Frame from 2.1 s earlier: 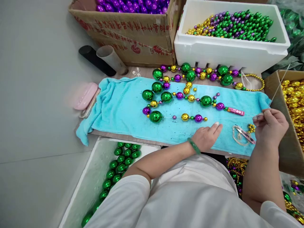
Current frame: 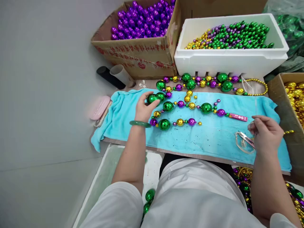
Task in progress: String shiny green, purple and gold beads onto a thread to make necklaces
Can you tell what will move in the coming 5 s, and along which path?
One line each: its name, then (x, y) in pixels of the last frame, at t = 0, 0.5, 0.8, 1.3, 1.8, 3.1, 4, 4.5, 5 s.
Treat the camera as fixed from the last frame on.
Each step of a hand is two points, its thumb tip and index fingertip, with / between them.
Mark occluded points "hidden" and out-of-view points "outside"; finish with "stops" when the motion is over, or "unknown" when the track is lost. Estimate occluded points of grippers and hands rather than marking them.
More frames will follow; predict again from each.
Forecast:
long beading needle: hidden (202, 119) (204, 120) (209, 123) (215, 126) (254, 96) (222, 105) (220, 105) (217, 107)
large green bead: (152, 99) (181, 103) (181, 103) (189, 105) (206, 116) (258, 114) (232, 116) (231, 116) (227, 117)
small light purple bead: (219, 101) (219, 101) (219, 101) (219, 101) (219, 101) (216, 93) (219, 87) (216, 88) (215, 94)
left hand: (159, 102)/(156, 95) (172, 98)/(185, 100) (173, 98)/(186, 101) (183, 102)/(187, 101) (206, 117)/(205, 108) (217, 98)/(215, 96) (217, 91)/(219, 84) (214, 89)/(215, 86) (217, 98)/(214, 93)
right hand: (252, 121)/(251, 119) (218, 134)/(213, 133) (218, 135)/(214, 134) (219, 134)/(215, 132) (220, 132)/(216, 132) (258, 123)/(258, 124) (238, 124)/(236, 127) (237, 124)/(234, 127) (234, 125)/(231, 128)

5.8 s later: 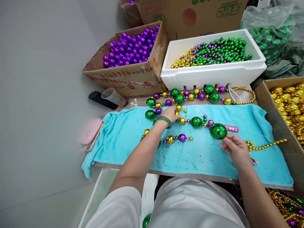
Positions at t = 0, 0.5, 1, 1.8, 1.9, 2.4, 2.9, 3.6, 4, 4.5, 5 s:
long beading needle: (204, 115) (196, 122) (196, 122) (201, 125) (201, 125) (203, 125) (211, 123) (241, 100) (243, 111) (258, 96) (256, 116)
large green bead: (218, 132) (212, 135) (212, 135) (211, 134) (210, 135) (210, 138) (211, 146) (208, 144) (208, 145) (201, 149) (196, 153)
small light purple bead: (210, 123) (202, 127) (202, 127) (203, 126) (202, 126) (205, 129) hidden hidden hidden hidden (206, 150)
medium gold bead: (177, 113) (185, 111) (186, 111) (194, 117) (195, 118) (202, 125) (211, 136) (216, 134) (213, 134) (213, 142) (213, 149)
left hand: (180, 116)/(177, 112) (181, 108)/(186, 109) (181, 109)/(187, 109) (192, 118)/(193, 112) (193, 118)/(194, 113) (200, 120)/(201, 117) (214, 119)/(215, 117) (226, 139)/(225, 132) (222, 139)/(222, 132) (213, 143)/(211, 143) (208, 117)/(206, 117)
right hand: (224, 138)/(224, 139) (219, 141)/(219, 144) (219, 142)/(219, 145) (217, 140)/(217, 143) (217, 141)/(217, 144) (214, 142)/(213, 138) (225, 129)/(222, 125) (225, 124)/(223, 125) (230, 123)/(225, 122) (254, 122)/(247, 121) (251, 129)/(248, 123)

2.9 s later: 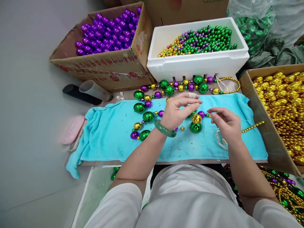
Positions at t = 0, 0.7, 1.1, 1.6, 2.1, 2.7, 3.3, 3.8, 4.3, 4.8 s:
long beading needle: (197, 109) (224, 86) (227, 97) (239, 83) (238, 102) (206, 112) (197, 114) (201, 113) (201, 113) (192, 117)
large green bead: (196, 127) (195, 129) (196, 131) (191, 137) (187, 141) stops
medium gold bead: (197, 119) (203, 119) (201, 122) (201, 129) (201, 136) stops
small green bead: (195, 110) (195, 110) (195, 110) (195, 110) (193, 104) (189, 96) (181, 97) (210, 121) (210, 121) (202, 126)
medium purple bead: (148, 104) (148, 104) (148, 104) (148, 104) (148, 104) (148, 104) (148, 104) (148, 104) (155, 98) (172, 100)
left hand: (200, 105)/(201, 102) (213, 124)/(212, 118) (209, 126)/(209, 120) (203, 131)/(201, 131) (197, 107)/(195, 108) (189, 95)/(190, 94) (178, 96)/(182, 97) (173, 101)/(172, 100) (160, 101)/(159, 99) (167, 98)/(174, 98)
right hand: (211, 115)/(209, 112) (211, 110)/(210, 112) (216, 109)/(212, 109) (236, 107)/(230, 107) (234, 114)/(231, 109) (219, 124)/(216, 122) (211, 128)/(208, 127) (212, 126)/(211, 126) (214, 126)/(212, 126) (206, 130)/(204, 131)

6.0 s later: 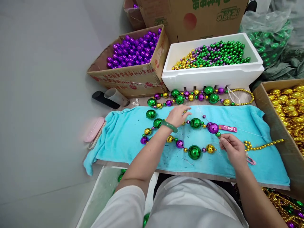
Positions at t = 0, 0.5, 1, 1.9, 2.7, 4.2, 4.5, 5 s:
long beading needle: (205, 119) (206, 117) (203, 114) (204, 117) (186, 120) (204, 129) (205, 130) (205, 127)
large green bead: (151, 115) (151, 115) (151, 115) (151, 115) (166, 110) (193, 119) (194, 120) (198, 120)
small green bead: (218, 134) (219, 134) (218, 130) (213, 129) (208, 136) (212, 139) (212, 141) (216, 139)
medium purple bead: (213, 128) (214, 128) (212, 124) (207, 123) (200, 131) (206, 133) (207, 135) (211, 134)
small gold bead: (186, 111) (189, 109) (189, 100) (200, 113) (193, 126) (201, 126) (203, 128) (205, 126)
left hand: (192, 116)/(193, 112) (190, 110)/(191, 108) (188, 101)/(191, 101) (193, 110)/(193, 106) (170, 116)/(165, 103) (197, 125)/(191, 109) (200, 129)/(192, 113) (193, 116)/(194, 112)
right hand: (221, 139)/(219, 139) (222, 138)/(220, 138) (221, 135)/(219, 135) (215, 133)/(215, 133) (211, 141)/(210, 141) (215, 142)/(214, 143) (214, 144)/(214, 139) (216, 140)/(216, 136)

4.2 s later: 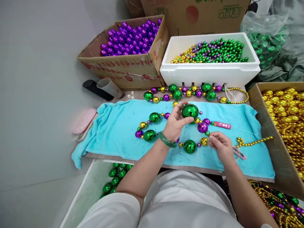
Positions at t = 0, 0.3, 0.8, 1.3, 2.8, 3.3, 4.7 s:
long beading needle: (200, 124) (201, 125) (201, 122) (202, 116) (228, 70) (186, 101) (172, 86)
large green bead: (190, 146) (190, 146) (190, 146) (190, 146) (190, 146) (190, 146) (183, 159)
large green bead: (190, 112) (192, 114) (195, 114) (199, 127) (200, 128) (200, 128) (195, 127)
small light purple bead: (199, 145) (199, 145) (199, 145) (199, 145) (199, 145) (199, 145) (194, 154)
medium gold bead: (204, 142) (204, 142) (204, 142) (204, 142) (204, 142) (204, 142) (192, 151)
small green bead: (207, 134) (208, 136) (211, 134) (203, 140) hidden hidden (192, 144)
medium purple bead: (202, 127) (203, 130) (207, 129) (199, 139) (193, 140) (193, 138) (189, 140)
left hand: (195, 118)/(188, 103) (197, 122)/(190, 106) (191, 109)/(192, 106) (207, 114)/(208, 113) (207, 126)/(209, 126) (199, 110)/(200, 115) (204, 115)/(203, 116)
right hand: (210, 137)/(209, 138) (209, 138)/(209, 134) (211, 135)/(211, 131) (220, 131)/(218, 128) (230, 108)/(225, 108) (212, 123)/(212, 125) (205, 114)/(206, 113)

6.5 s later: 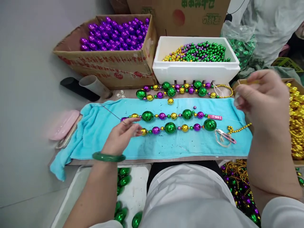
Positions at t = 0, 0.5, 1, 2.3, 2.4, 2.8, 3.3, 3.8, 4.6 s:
long beading needle: (114, 115) (180, 117) (193, 137) (191, 119) stops
large green bead: (210, 125) (202, 137) (202, 137) hidden hidden hidden hidden hidden hidden
left hand: (143, 124)/(142, 119) (178, 111)/(180, 108) (194, 125)/(197, 121) (191, 125)/(191, 119) stops
right hand: (237, 88)/(247, 82) (191, 119)/(191, 119) (199, 121)/(199, 122) (194, 122)/(195, 124) (194, 122)/(194, 124) (194, 120)/(193, 121) stops

